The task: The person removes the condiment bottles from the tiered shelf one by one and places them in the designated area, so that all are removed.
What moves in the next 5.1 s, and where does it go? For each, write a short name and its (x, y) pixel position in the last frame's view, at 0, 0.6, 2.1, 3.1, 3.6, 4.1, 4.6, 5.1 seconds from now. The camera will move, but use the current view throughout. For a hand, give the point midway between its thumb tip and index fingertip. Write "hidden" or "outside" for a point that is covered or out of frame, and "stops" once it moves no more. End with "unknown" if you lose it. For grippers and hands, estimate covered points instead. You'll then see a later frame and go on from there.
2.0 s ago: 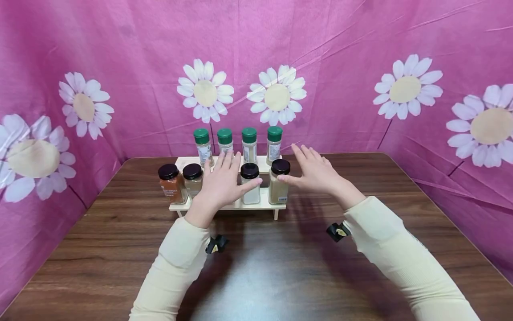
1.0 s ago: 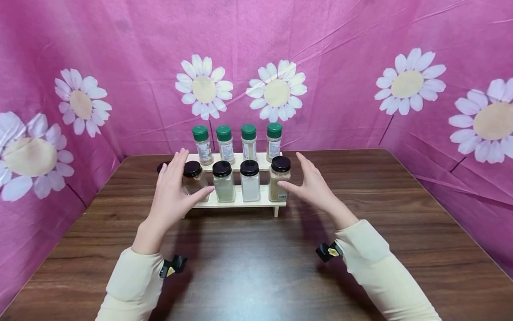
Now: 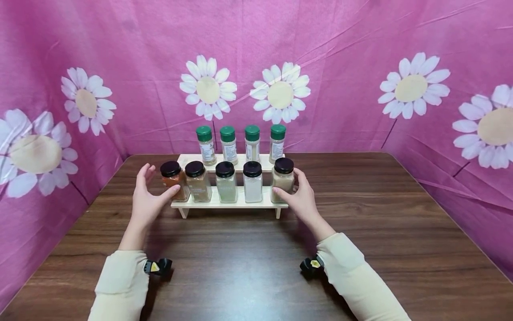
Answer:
black-lidded jar of tan spice: (282, 180) (282, 180) (286, 181) (308, 174) (306, 169) (299, 162) (295, 161) (293, 160)
left hand: (164, 175) (172, 186) (186, 198) stops
right hand: (288, 179) (287, 179) (289, 180) (311, 172) (310, 167) (303, 160) (299, 159) (295, 159)

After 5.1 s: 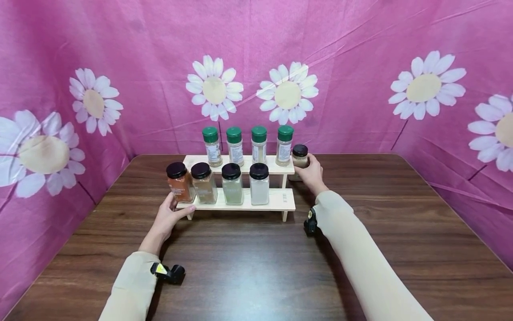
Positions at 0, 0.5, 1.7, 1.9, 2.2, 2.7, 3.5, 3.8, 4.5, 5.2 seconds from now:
right hand: (302, 160) (303, 160) (310, 165) (311, 166) (312, 168) (315, 168) (301, 178) (296, 181) (272, 186) (261, 183)

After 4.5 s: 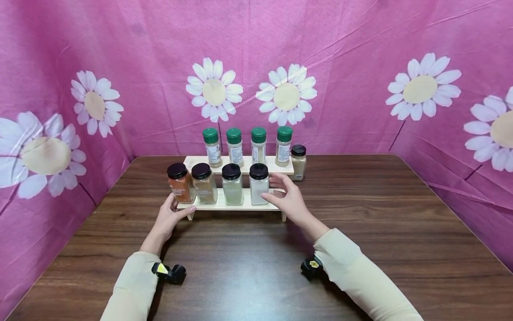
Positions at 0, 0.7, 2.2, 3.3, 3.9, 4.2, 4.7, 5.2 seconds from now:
black-lidded jar of white seasoning: (259, 185) (259, 184) (275, 187) (316, 181) (326, 177) (325, 175) (325, 172) (324, 165)
right hand: (272, 186) (261, 183) (276, 186) (319, 181) (330, 176) (330, 175) (330, 170) (328, 164)

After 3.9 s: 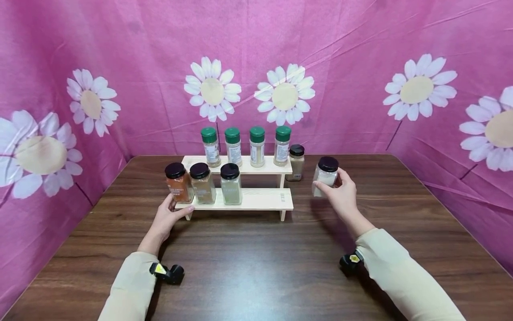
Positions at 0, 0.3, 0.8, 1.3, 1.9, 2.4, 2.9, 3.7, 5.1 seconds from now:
black-lidded jar of white seasoning: (325, 177) (324, 174) (323, 171) (322, 165) stops
right hand: (329, 175) (328, 174) (328, 170) (326, 164) (326, 163) (327, 163) (327, 163) (332, 160) (333, 171)

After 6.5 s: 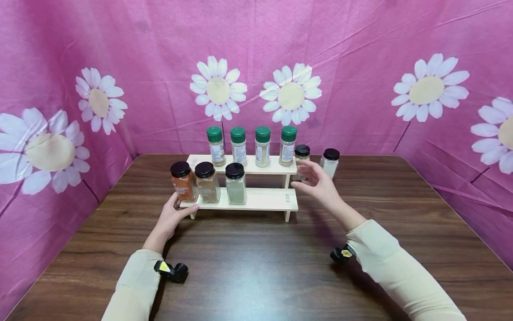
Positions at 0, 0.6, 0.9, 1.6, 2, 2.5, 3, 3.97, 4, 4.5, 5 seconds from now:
black-lidded jar of green spice: (236, 184) (236, 184) (236, 184) (236, 184) (236, 184) (235, 184) (237, 184) (272, 186) (274, 186) (300, 188) (324, 186)
right hand: (304, 173) (294, 174) (278, 177) (253, 183) (243, 182) (239, 180) (240, 181) (278, 184) (280, 184) (308, 186) (333, 185)

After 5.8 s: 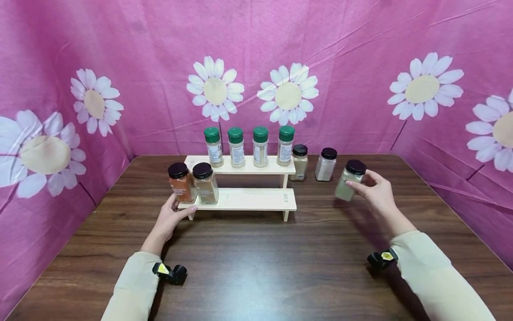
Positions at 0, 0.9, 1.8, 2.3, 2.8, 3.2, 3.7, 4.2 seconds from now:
black-lidded jar of green spice: (350, 180) (355, 169) stops
right hand: (359, 178) (366, 166) (368, 164) (368, 163) (367, 163) (366, 164) (370, 161) (375, 158)

